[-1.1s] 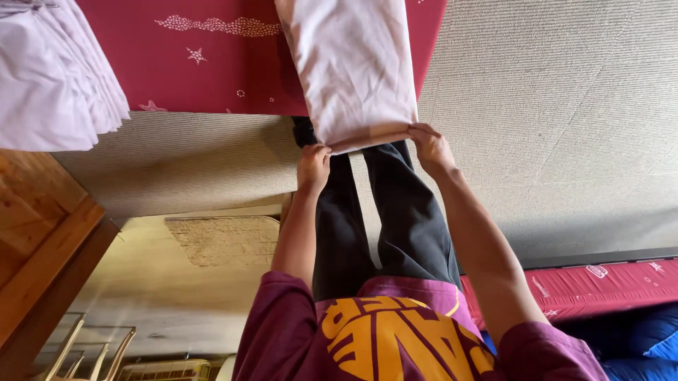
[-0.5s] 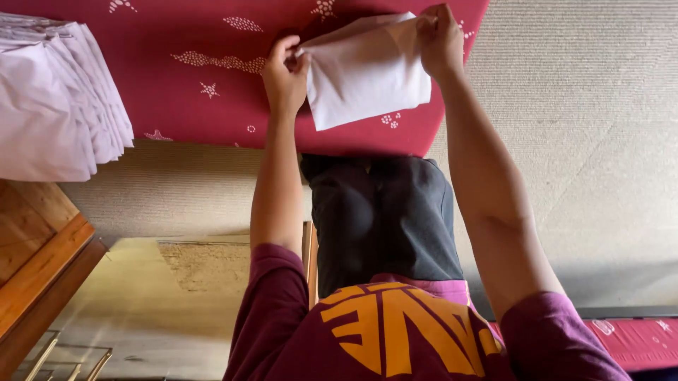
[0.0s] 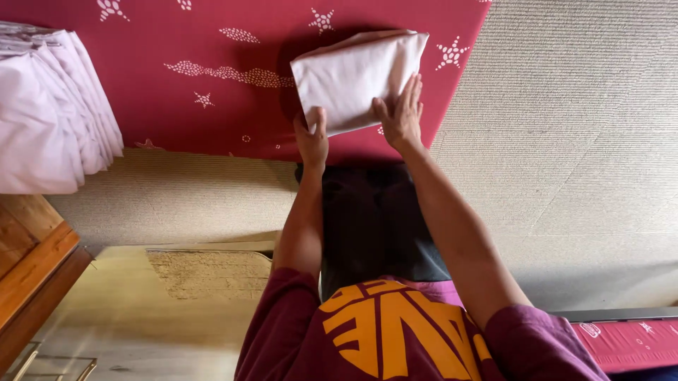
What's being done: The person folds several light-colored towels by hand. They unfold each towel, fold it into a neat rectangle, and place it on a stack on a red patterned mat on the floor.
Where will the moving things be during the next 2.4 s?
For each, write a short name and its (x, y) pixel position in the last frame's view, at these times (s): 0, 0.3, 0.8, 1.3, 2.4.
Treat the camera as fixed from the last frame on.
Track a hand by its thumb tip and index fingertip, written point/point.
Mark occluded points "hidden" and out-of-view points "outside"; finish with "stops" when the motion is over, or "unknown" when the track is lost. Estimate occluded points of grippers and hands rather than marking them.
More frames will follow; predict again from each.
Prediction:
pale pink towel: (357, 80) (361, 74) (296, 112) outside outside
left hand: (322, 113)/(306, 113) (320, 101)/(309, 108) (280, 104)/(281, 102) (97, 191)/(89, 177) outside
right hand: (382, 94)/(420, 71) (412, 102)/(413, 103) (381, 78)/(380, 73) (132, 96)/(119, 67) (668, 161)/(660, 155)

